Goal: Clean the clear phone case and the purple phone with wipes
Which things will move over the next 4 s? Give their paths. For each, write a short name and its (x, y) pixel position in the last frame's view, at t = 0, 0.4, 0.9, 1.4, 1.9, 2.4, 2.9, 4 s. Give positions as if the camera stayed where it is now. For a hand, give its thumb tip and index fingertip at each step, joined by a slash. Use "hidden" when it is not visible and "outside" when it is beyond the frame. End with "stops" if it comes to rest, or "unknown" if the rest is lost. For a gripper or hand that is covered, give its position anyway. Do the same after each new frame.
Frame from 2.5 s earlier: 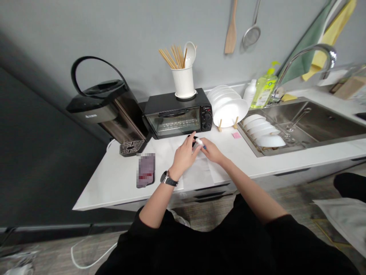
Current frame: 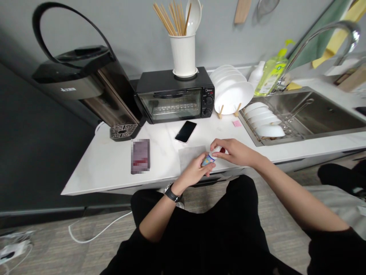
small white bottle with blue label: (209, 158) (208, 164) (210, 162) (211, 165) (209, 163) (212, 166) (214, 169) (201, 153)
left hand: (216, 163)/(214, 162) (209, 161)/(214, 167) (214, 165)/(215, 169) (225, 171)/(214, 181) (222, 168)/(211, 175) (221, 173)/(217, 179) (214, 164)/(222, 170) (176, 154)/(177, 142)
right hand: (212, 154)/(211, 153) (213, 156)/(207, 154) (216, 158)/(208, 155) (211, 168)/(214, 164) (211, 168)/(208, 164) (212, 164)/(208, 163) (214, 163)/(206, 153) (201, 156)/(193, 151)

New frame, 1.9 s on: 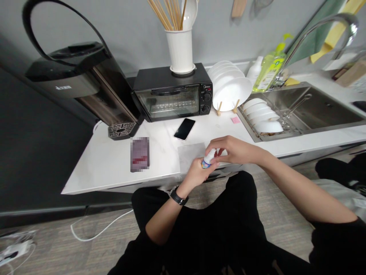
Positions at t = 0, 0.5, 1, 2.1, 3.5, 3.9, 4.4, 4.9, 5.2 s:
small white bottle with blue label: (208, 159) (211, 162) (213, 165) (201, 150) (215, 125) stops
left hand: (221, 164)/(210, 172) (220, 169)/(216, 174) (213, 160)/(221, 166) (175, 151)/(176, 140) (173, 149)/(174, 143) (186, 134)/(176, 126) (182, 135)/(173, 120) (183, 135)/(174, 119) (185, 137)/(177, 119)
right hand: (210, 164)/(207, 160) (211, 160)/(206, 160) (212, 159)/(205, 149) (200, 153)/(192, 148) (209, 129)/(216, 113) (207, 147)/(203, 147) (230, 132)/(228, 130) (223, 126)/(223, 125) (219, 127)/(215, 126)

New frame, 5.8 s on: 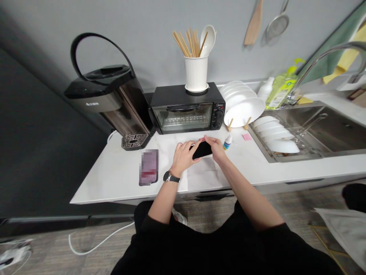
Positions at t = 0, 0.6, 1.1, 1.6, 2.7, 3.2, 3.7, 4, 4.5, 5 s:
smartphone with black screen: (201, 150) (197, 146) (194, 143) (176, 145) (201, 145) (197, 146) stops
clear phone case: (201, 150) (198, 148) (197, 144) (195, 146) (215, 166) (205, 166) (197, 165) (200, 167) (202, 170) (205, 170)
thin grey wipe: (202, 174) (202, 174) (202, 174) (202, 174) (202, 174) (202, 174) (204, 175) (227, 159) (207, 165) (216, 165)
white tissue: (182, 183) (182, 183) (182, 183) (182, 183) (182, 183) (182, 179) (181, 176) (197, 170) (197, 174) (198, 173)
left hand: (200, 157)/(200, 139) (200, 153)/(193, 136) (199, 151)/(188, 133) (182, 145)/(175, 133) (204, 151)/(204, 140) (208, 180)/(204, 157) (182, 188)/(177, 171) (199, 184)/(195, 164) (200, 187)/(192, 161) (202, 186)/(193, 158)
right hand: (204, 135)/(200, 141) (206, 142)/(202, 143) (206, 138)/(198, 139) (212, 138)/(205, 140) (235, 154)/(228, 156) (223, 160)/(214, 159) (212, 166)/(213, 167) (237, 156)/(237, 160) (199, 187)/(200, 171) (213, 183)/(211, 171)

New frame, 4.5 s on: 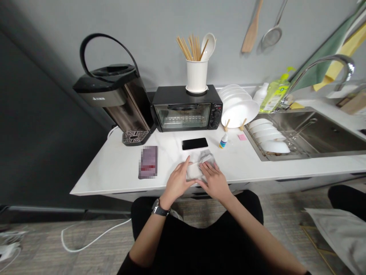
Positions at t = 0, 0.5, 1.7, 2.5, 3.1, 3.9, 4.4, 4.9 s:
thin grey wipe: (203, 162) (212, 162) (195, 168) (212, 164) (208, 163) (199, 169) stops
right hand: (195, 181)/(197, 167) (208, 178)/(207, 167) (189, 184)/(190, 174) (211, 175)/(208, 172) (206, 173)/(206, 167) (198, 185)/(195, 180) stops

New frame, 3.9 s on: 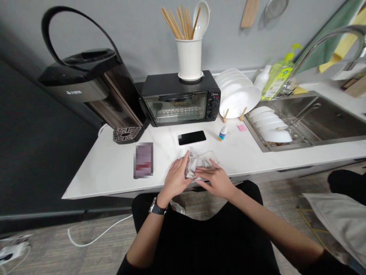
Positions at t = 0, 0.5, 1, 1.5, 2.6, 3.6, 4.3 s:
thin grey wipe: (198, 163) (200, 163) (198, 162) (195, 163) (204, 160) (199, 162) (213, 155)
right hand: (197, 181)/(194, 176) (199, 178)/(196, 176) (196, 180)/(193, 176) (195, 183)/(191, 176) (205, 176)/(200, 173) (199, 178)/(197, 175) (210, 166)/(208, 163)

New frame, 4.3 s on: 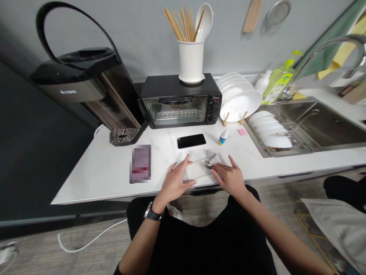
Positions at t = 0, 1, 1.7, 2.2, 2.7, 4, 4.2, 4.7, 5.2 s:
thin grey wipe: (213, 160) (212, 162) (193, 165) (197, 164) (198, 163) (208, 165) (199, 164) stops
right hand: (210, 172)/(208, 168) (209, 173)/(208, 171) (188, 187)/(188, 175) (189, 183)/(191, 172) (189, 181)/(193, 170) (207, 179)/(204, 174) (192, 182)/(194, 170) (194, 182)/(195, 170) (192, 186)/(193, 172)

